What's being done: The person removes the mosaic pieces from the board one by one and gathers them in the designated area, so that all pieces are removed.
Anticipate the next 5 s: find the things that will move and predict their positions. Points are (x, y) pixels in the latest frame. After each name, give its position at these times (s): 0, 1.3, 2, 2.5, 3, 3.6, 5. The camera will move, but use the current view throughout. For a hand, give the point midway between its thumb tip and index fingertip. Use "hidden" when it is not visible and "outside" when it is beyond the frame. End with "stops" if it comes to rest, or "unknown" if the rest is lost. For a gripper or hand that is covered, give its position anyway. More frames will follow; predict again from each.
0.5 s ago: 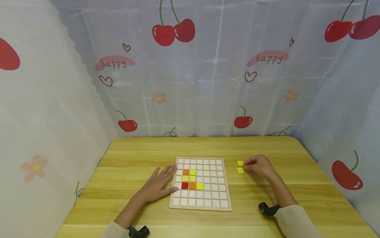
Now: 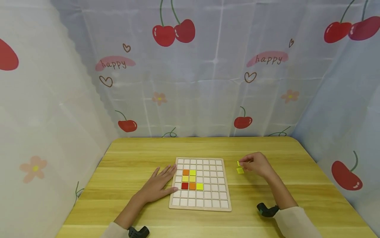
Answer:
bright yellow square tile: (200, 186) (200, 186) (200, 186) (200, 186) (199, 186) (199, 186) (208, 178)
right hand: (241, 163) (218, 172) (206, 179) (202, 184) (202, 184) (202, 184) (212, 176)

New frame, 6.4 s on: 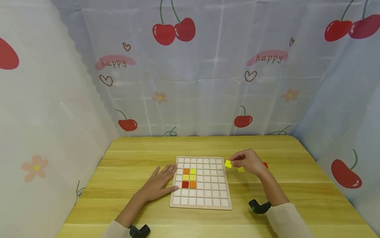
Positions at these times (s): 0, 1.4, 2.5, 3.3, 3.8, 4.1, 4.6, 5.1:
bright yellow square tile: (229, 164) (243, 163) (247, 167) (246, 168) stops
right hand: (233, 161) (247, 160) (251, 164) (250, 166) (250, 166) (250, 165) (244, 162) (235, 162)

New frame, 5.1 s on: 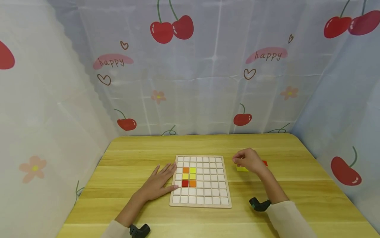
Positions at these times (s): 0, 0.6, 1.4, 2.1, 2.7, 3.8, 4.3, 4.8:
bright yellow square tile: (192, 170) (192, 170) (192, 170) (192, 170) (193, 170) (193, 171) (196, 171) (202, 172)
right hand: (235, 160) (222, 166) (207, 172) (197, 169) (196, 170) (196, 169) (200, 169) (206, 171)

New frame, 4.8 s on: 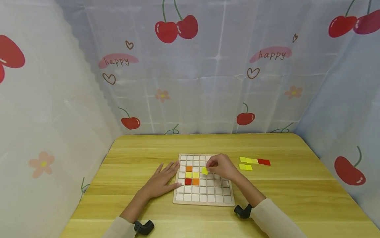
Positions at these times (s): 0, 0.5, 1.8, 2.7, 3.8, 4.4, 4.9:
bright yellow square tile: (205, 171) (210, 173) (227, 165) (241, 159) (253, 161) (257, 164) (257, 167)
right hand: (209, 169) (214, 172) (231, 163) (244, 158) (257, 159) (261, 163) (261, 165)

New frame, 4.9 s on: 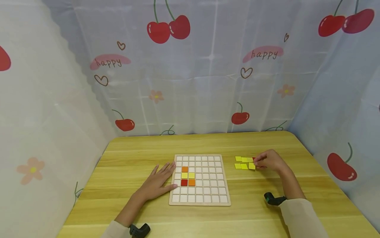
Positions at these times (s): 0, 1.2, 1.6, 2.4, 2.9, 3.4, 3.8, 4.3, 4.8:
right hand: (256, 164) (255, 163) (252, 159) (239, 158) (232, 159) (221, 164) (213, 168) (202, 173) (195, 173)

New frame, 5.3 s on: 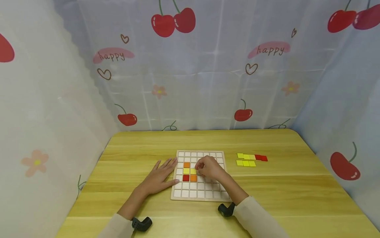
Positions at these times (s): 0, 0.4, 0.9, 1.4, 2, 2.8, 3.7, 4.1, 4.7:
pale yellow square tile: (193, 171) (193, 171) (193, 171) (194, 172) (196, 171) (205, 163) (219, 154) (224, 153) (231, 152)
right hand: (198, 171) (198, 171) (197, 169) (197, 170) (199, 168) (208, 160) (222, 152) (228, 151) (236, 149)

